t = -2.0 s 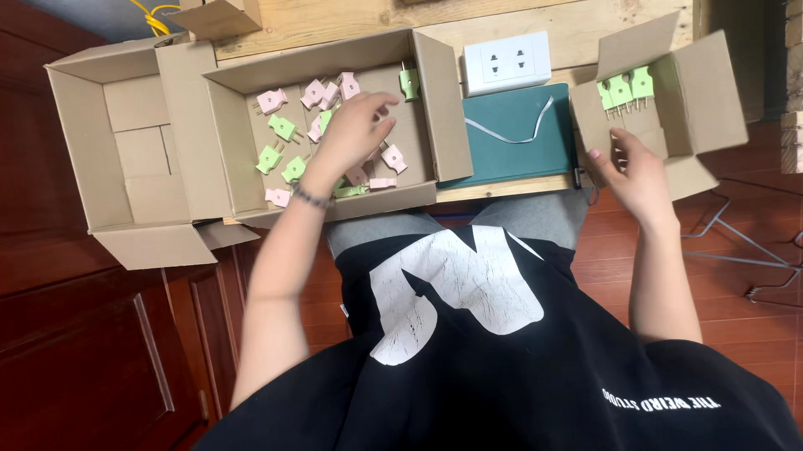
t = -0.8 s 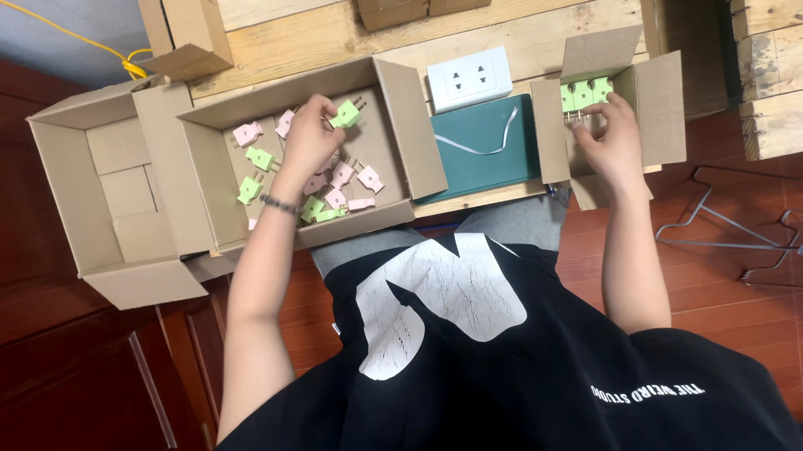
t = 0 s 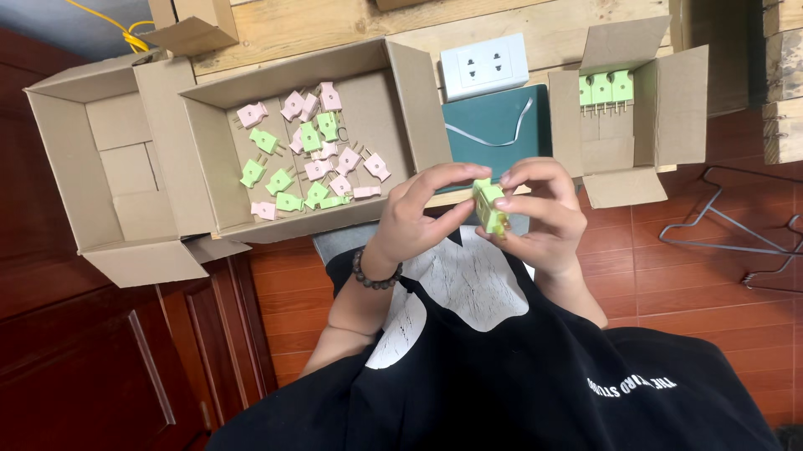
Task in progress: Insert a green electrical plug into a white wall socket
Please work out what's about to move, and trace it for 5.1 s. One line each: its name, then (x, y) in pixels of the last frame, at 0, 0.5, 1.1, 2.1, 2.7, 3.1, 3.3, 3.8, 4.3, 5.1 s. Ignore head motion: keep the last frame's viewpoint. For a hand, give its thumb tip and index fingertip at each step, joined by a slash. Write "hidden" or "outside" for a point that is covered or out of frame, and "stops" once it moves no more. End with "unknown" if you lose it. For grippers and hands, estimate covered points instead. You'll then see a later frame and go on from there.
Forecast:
green two-pin plug: (489, 207) (486, 199) (477, 197) (458, 199) (470, 215) (467, 210) (468, 212) (463, 213) (480, 211) (479, 212)
left hand: (478, 198)/(478, 171) (469, 212)/(441, 162) (459, 200)/(441, 149) (465, 207)/(451, 176) (473, 239)/(458, 202) (472, 227)/(465, 191) (476, 219)/(475, 193) (472, 238)/(461, 193) (468, 232)/(466, 190) (469, 220)/(478, 200)
right hand: (475, 228)/(497, 203) (489, 222)/(510, 178) (476, 221)/(497, 182) (474, 215)/(503, 156) (492, 228)/(488, 194) (481, 230)/(489, 197) (462, 242)/(475, 218) (475, 217)/(478, 186) (494, 226)/(501, 191) (498, 204)/(496, 181)

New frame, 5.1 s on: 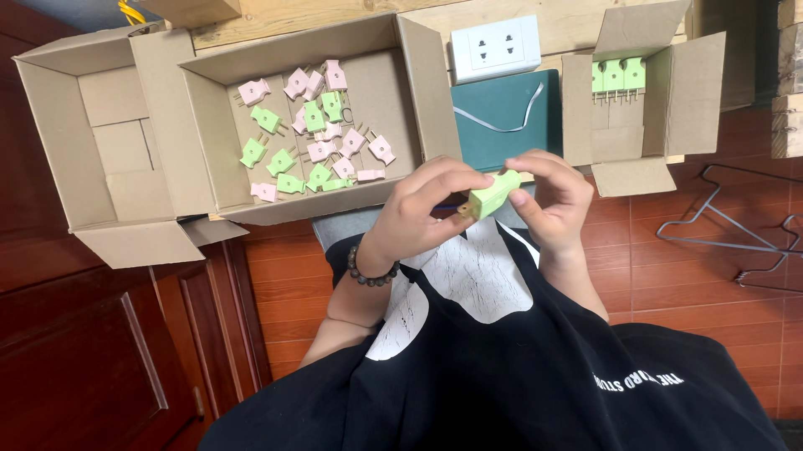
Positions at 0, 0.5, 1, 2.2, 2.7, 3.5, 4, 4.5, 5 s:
green two-pin plug: (493, 194) (486, 191) (475, 83) hidden hidden hidden (536, 63) (659, 96) (611, 143)
left hand: (483, 202)/(494, 181) (492, 202)/(496, 177) (488, 101)/(477, 62) (495, 62)/(491, 26) (501, 40)/(516, 40) (508, 54)/(509, 23) (522, 95)/(536, 56) (500, 181)/(506, 169) (470, 193)/(475, 181)
right hand: (510, 188)/(509, 165) (494, 220)/(511, 171) (477, 119)/(489, 88) (474, 95)/(502, 53) (476, 95)/(502, 65) (476, 95)/(500, 66) (530, 96)/(529, 73) (639, 111)/(654, 97) (597, 144)/(597, 133)

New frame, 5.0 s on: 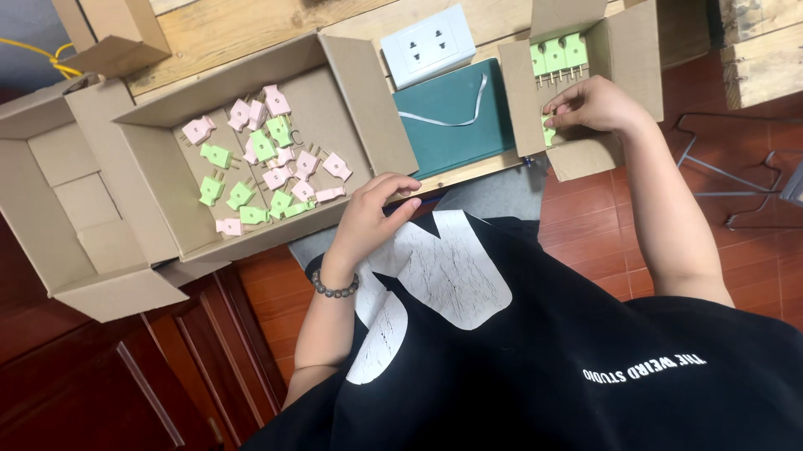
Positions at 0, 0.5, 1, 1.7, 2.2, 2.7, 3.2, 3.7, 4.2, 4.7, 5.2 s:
green two-pin plug: (548, 129) (540, 135) (530, 137) stops
green two-pin plug: (279, 130) (279, 130) (318, 153) (398, 200) (417, 217) (408, 212) (415, 216) (405, 212) (396, 216) (396, 209) (402, 217)
left hand: (416, 202)/(420, 189) (277, 155)/(276, 148) (269, 137)/(269, 119) (356, 233)/(372, 191) (399, 229)/(395, 204) (367, 249)/(358, 225) (376, 238)/(372, 229) (375, 218)/(370, 198) (390, 241)/(382, 227) (378, 230)/(362, 203) (383, 252)/(367, 213)
right hand: (545, 125)/(544, 114) (539, 112)/(547, 108) (563, 153)/(559, 151) (391, 225)/(399, 179) (389, 245)/(399, 216) (400, 234)/(409, 194) (415, 243)/(418, 206) (391, 244)/(401, 207) (373, 221)/(368, 189) (394, 224)/(394, 175) (410, 235)/(413, 208)

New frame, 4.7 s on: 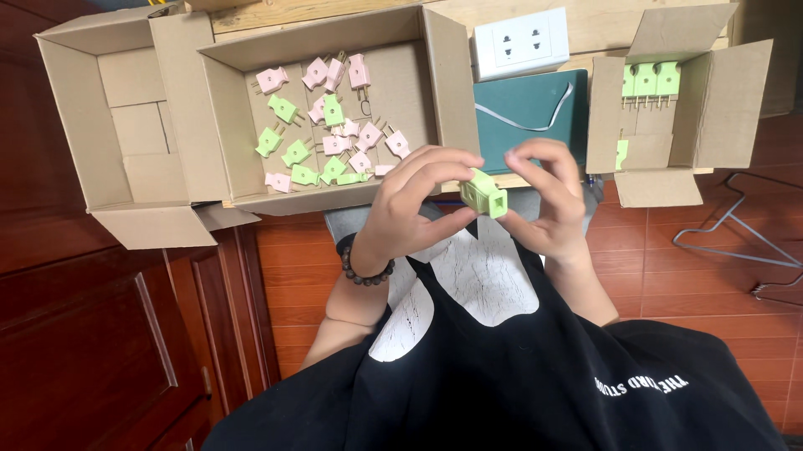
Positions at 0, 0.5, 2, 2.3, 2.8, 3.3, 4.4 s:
left hand: (486, 207)/(481, 175) (484, 230)/(471, 189) (498, 212)/(498, 190) (490, 214)/(486, 177) (502, 220)/(493, 177) (493, 207)/(488, 164) (498, 218)/(493, 182)
right hand: (489, 208)/(506, 157) (508, 221)/(507, 196) (504, 189)/(488, 168) (512, 206)/(513, 176) (499, 194)/(486, 173) (513, 187)/(502, 167) (520, 220)/(512, 193)

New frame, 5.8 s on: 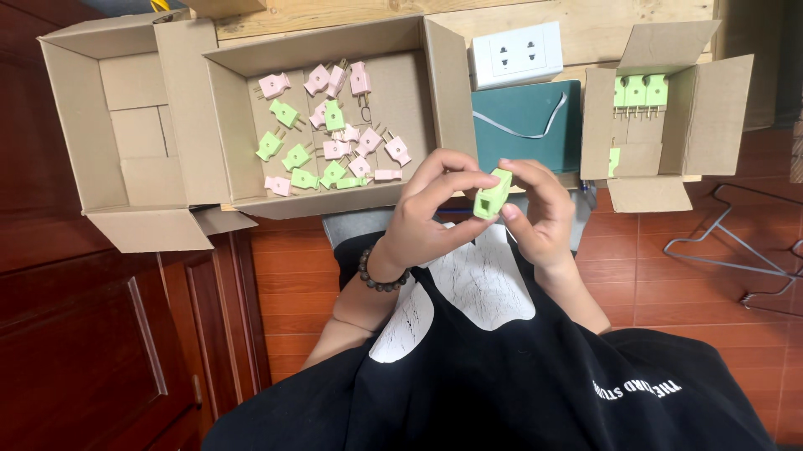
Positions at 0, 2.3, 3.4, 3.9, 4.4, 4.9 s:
green two-pin plug: (493, 194) (524, 186) (532, 188) (529, 198) (527, 180) (526, 173)
left hand: (494, 208)/(493, 179) (525, 220)/(526, 160) (539, 215)/(534, 165) (528, 218)/(518, 182) (514, 185)/(518, 177) (505, 187)/(507, 168)
right hand: (505, 204)/(503, 164) (610, 389)/(589, 306) (515, 202)/(536, 147) (533, 221)/(547, 168) (531, 198)/(547, 177) (535, 192)/(585, 139)

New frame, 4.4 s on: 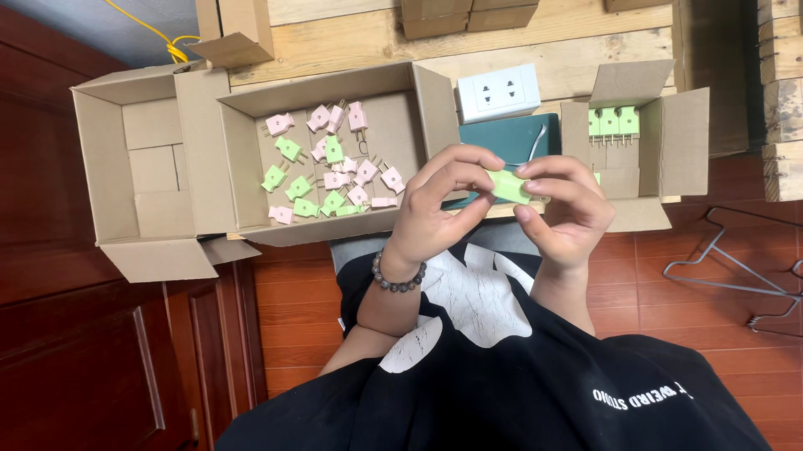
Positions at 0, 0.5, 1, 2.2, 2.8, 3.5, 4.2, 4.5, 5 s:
green two-pin plug: (508, 187) (506, 180) (505, 180) (498, 191) (470, 113) hidden hidden (496, 67) (516, 81)
left hand: (496, 191)/(497, 182) (487, 191)/(487, 173) (490, 181)/(493, 143) (503, 209)/(493, 165) (472, 127)/(474, 100) (483, 77)/(492, 84) (482, 89)/(490, 77) (482, 81)/(501, 65) (496, 75)/(516, 74)
right hand: (514, 203)/(526, 184) (517, 199)/(557, 150) (505, 209)/(588, 152) (494, 202)/(532, 153) (487, 140)/(503, 106) (483, 119)/(498, 91) (484, 126)/(498, 93) stops

